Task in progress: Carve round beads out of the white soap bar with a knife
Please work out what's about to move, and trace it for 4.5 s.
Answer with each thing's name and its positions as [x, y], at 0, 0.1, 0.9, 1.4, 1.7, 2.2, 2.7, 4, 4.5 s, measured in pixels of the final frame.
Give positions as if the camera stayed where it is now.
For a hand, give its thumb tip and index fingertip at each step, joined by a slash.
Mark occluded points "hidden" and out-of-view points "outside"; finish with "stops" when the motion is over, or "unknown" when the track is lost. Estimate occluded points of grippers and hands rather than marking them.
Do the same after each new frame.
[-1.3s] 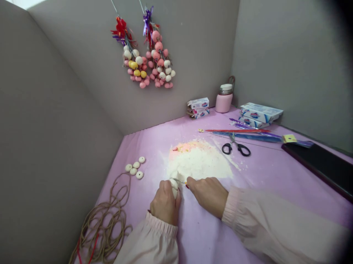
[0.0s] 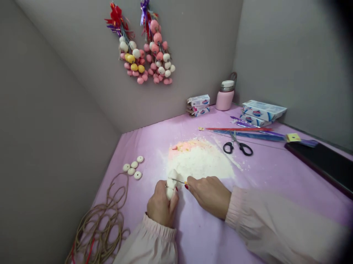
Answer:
right hand: [188, 185]/[193, 188] [189, 185]/[193, 188] [192, 186]/[193, 186] [193, 187]/[192, 189] [191, 186]/[193, 189] [193, 186]/[192, 188] [192, 186]/[192, 188] [192, 187]/[192, 189] [196, 188]/[194, 190]

